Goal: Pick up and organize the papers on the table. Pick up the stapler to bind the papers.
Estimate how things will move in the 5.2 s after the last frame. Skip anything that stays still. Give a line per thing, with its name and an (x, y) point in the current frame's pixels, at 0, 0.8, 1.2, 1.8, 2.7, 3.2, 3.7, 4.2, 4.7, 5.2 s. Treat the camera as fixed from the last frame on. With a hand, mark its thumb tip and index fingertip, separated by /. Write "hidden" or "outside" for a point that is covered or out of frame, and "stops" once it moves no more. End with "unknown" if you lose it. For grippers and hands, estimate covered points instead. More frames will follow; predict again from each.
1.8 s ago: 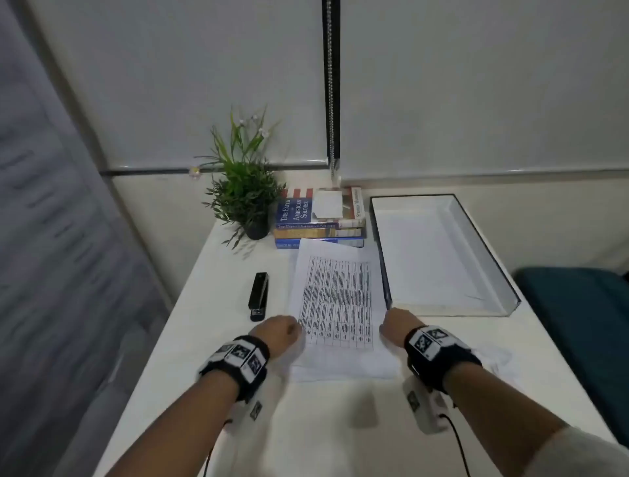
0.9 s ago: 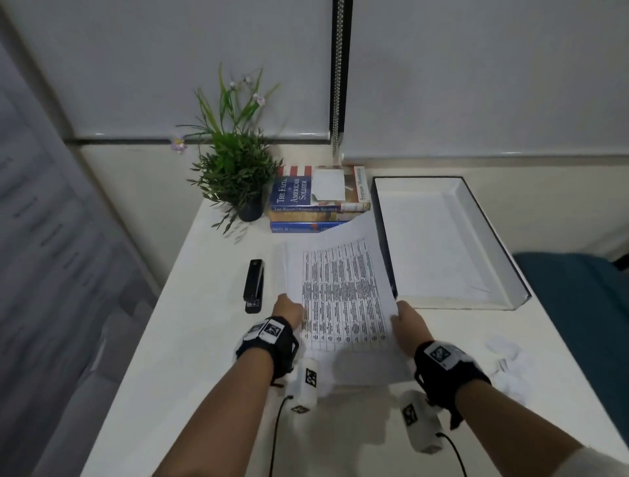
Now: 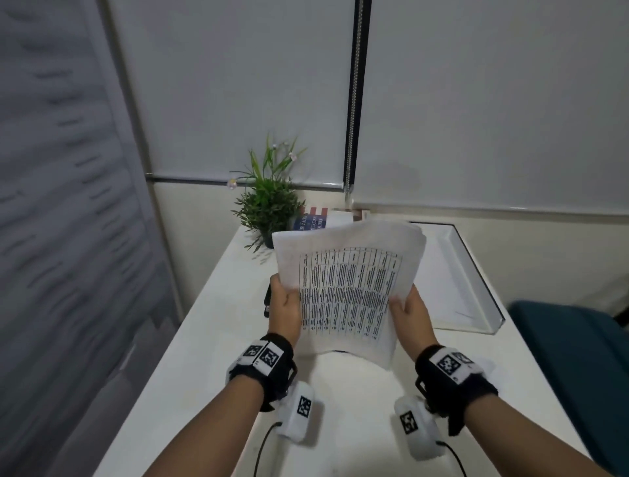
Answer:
stack of printed papers: (347, 293) (334, 299) (343, 324) (329, 319) (319, 329) (262, 349) (232, 379) (232, 377) (347, 345) (394, 336)
black stapler: (267, 300) (267, 300) (267, 300) (267, 300) (267, 300) (267, 300) (267, 300) (277, 280) (370, 225) (366, 224)
left hand: (292, 287)/(291, 274) (293, 259)/(296, 258) (253, 293)/(251, 292) (255, 330)/(252, 318) (264, 304)/(244, 275) (210, 337)/(209, 332) (179, 357)/(183, 362) (181, 350)/(186, 355) (310, 305)/(315, 310) (355, 300)/(355, 298)
right hand: (393, 294)/(388, 280) (388, 252)/(380, 249) (414, 284)/(401, 288) (391, 338)/(384, 331) (385, 270)/(382, 280) (307, 317)/(308, 323) (280, 293)/(288, 307) (284, 289)/(295, 286) (354, 230)/(372, 226) (355, 220)/(362, 233)

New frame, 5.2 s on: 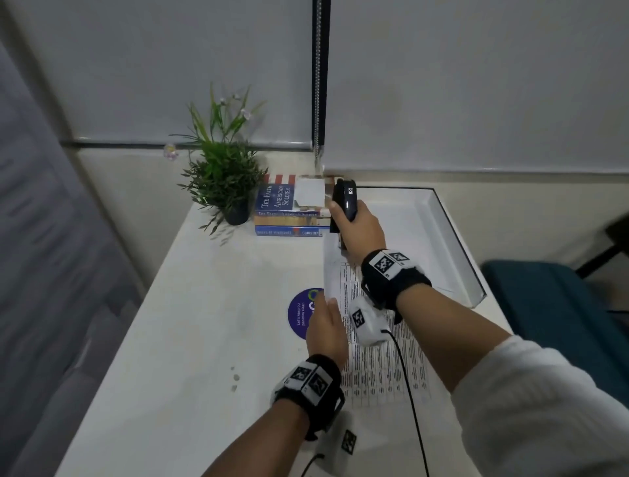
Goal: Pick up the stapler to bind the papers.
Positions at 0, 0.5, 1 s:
stack of printed papers: (378, 334) (346, 341) (288, 341)
black stapler: (344, 204) (333, 222) (338, 254)
left hand: (333, 294)/(333, 289) (299, 301)/(305, 304) (240, 307)/(244, 315)
right hand: (330, 199)/(339, 211) (323, 220)/(332, 228) (337, 249)/(345, 233)

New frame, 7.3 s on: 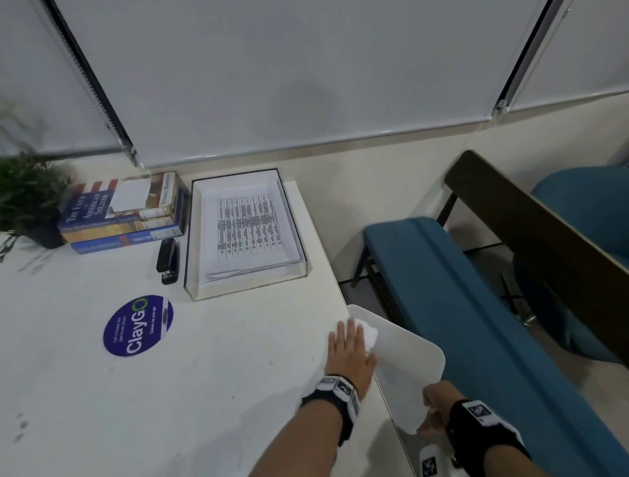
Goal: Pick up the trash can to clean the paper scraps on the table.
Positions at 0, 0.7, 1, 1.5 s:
white paper scraps: (366, 335) (365, 366) (366, 366) hidden
left hand: (371, 364)/(359, 359) (280, 365)/(254, 346) (358, 374)/(340, 363) unknown
right hand: (425, 399)/(424, 394) (420, 415)/(429, 410) (424, 401)/(420, 401) unknown

